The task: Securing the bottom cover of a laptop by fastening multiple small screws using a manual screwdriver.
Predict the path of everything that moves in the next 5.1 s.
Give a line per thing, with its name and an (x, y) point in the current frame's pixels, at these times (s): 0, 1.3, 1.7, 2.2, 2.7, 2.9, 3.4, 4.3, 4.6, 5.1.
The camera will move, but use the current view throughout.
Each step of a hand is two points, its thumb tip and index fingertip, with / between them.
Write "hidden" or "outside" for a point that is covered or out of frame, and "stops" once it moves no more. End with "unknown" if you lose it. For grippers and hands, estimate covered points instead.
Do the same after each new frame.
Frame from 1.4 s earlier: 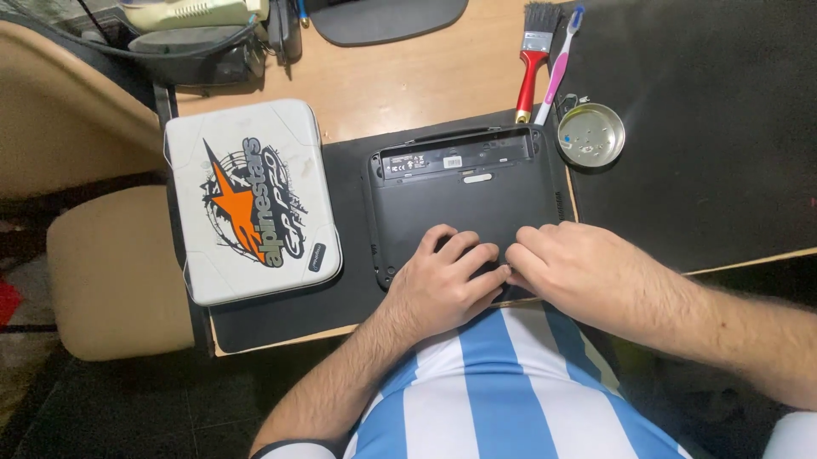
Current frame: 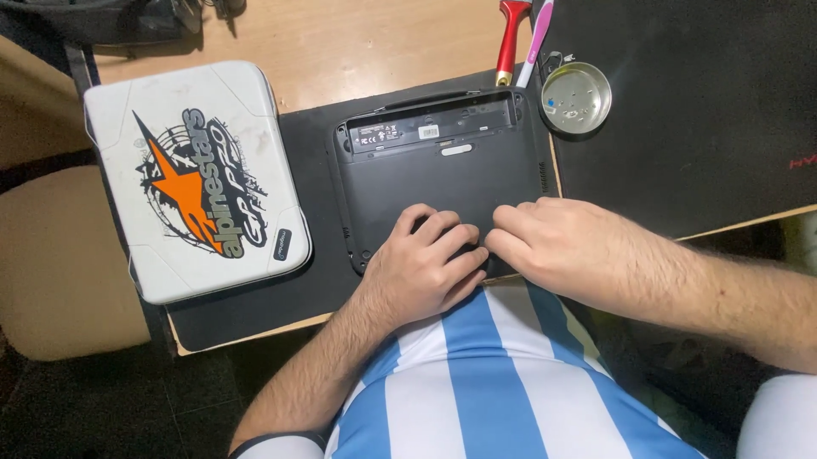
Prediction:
left hand: (483, 269)/(476, 258) (486, 268)/(477, 258) (484, 268)/(480, 256) (484, 266)/(475, 257) (458, 248)/(467, 249) (448, 246)/(461, 245) (448, 242)/(464, 248) (450, 245)/(463, 249) stops
right hand: (517, 265)/(501, 240) (532, 249)/(511, 244) (531, 251)/(512, 245) (521, 251)/(504, 236) (543, 248)/(508, 239) (537, 244)/(511, 234) (539, 248)/(504, 243) (540, 251)/(508, 240) (539, 253)/(510, 240) (534, 256)/(514, 245)

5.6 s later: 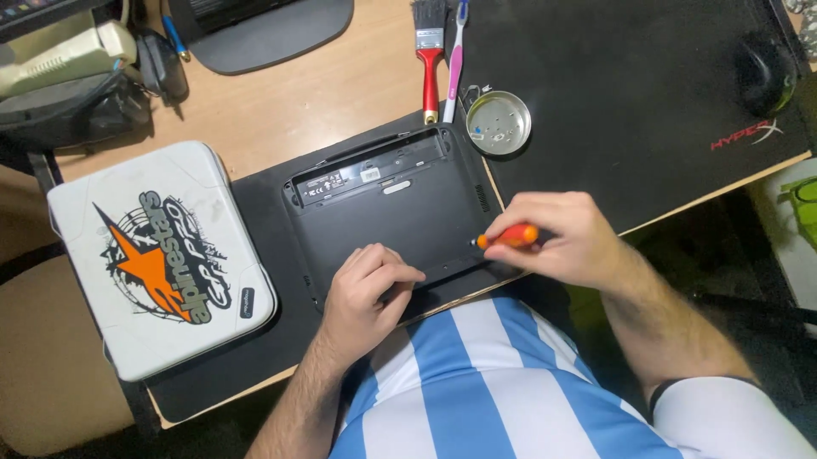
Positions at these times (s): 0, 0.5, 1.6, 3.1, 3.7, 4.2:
orange and red screwdriver: (509, 237) (552, 136) (558, 136) (432, 229) (436, 257) (440, 255)
left hand: (407, 275)/(420, 281) (408, 275)/(422, 276) (415, 274)/(422, 275) (384, 264)/(387, 260) (388, 265)/(388, 262) (356, 266)/(352, 249)
right hand: (478, 248)/(484, 238) (538, 130)/(541, 129) (546, 127)/(546, 125) (426, 231)/(426, 222) (416, 267)/(422, 249) (421, 268)/(427, 246)

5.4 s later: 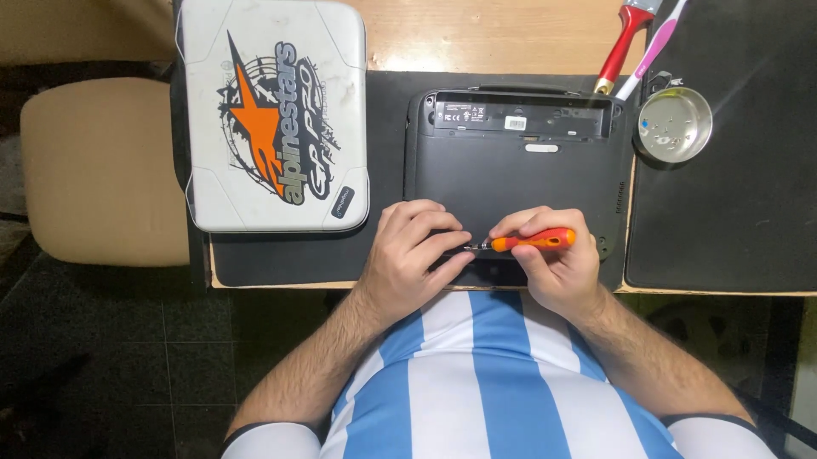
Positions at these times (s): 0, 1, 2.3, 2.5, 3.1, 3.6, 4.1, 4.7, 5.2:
orange and red screwdriver: (531, 241) (507, 256) hidden hidden hidden hidden hidden hidden hidden
left hand: (471, 250)/(467, 239) (460, 253)/(456, 252) (451, 259)/(453, 262) (453, 258)/(455, 259) (460, 259)/(456, 257) (454, 257)/(453, 260) stops
right hand: (514, 246)/(524, 231) (483, 261)/(497, 245) (491, 264)/(472, 250) (497, 254)/(485, 247) (495, 255)/(484, 249) (506, 264)/(475, 249) (497, 258)/(483, 250) (491, 258)/(478, 251) (499, 258)/(490, 247)

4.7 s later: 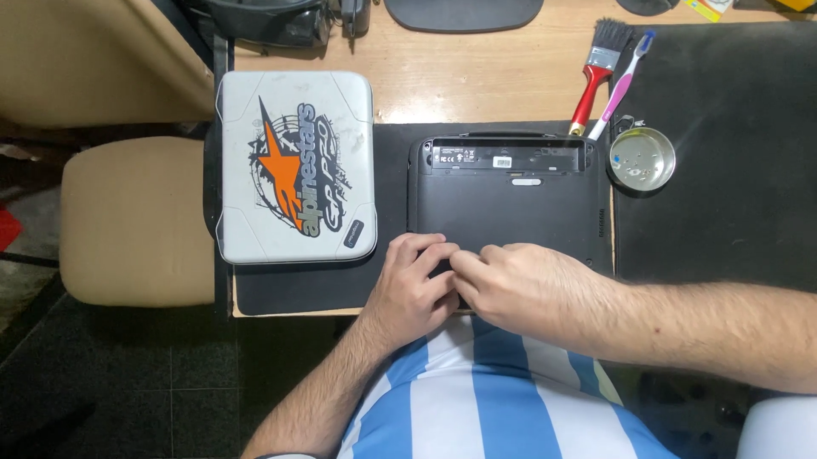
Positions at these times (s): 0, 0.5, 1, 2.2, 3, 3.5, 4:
orange and red screwdriver: hidden hidden hidden hidden hidden (596, 266) (718, 192)
left hand: (453, 284)/(453, 287) (451, 285)/(454, 286) (452, 285)/(451, 288) (451, 278)/(431, 208) (454, 282)/(453, 220) (472, 272)/(471, 224) (467, 271)/(476, 224)
right hand: (489, 282)/(477, 276) (496, 282)/(488, 272) (486, 282)/(468, 269) (499, 274)/(478, 261) (500, 285)/(482, 273) (567, 266)/(572, 259) (703, 182)/(709, 178)

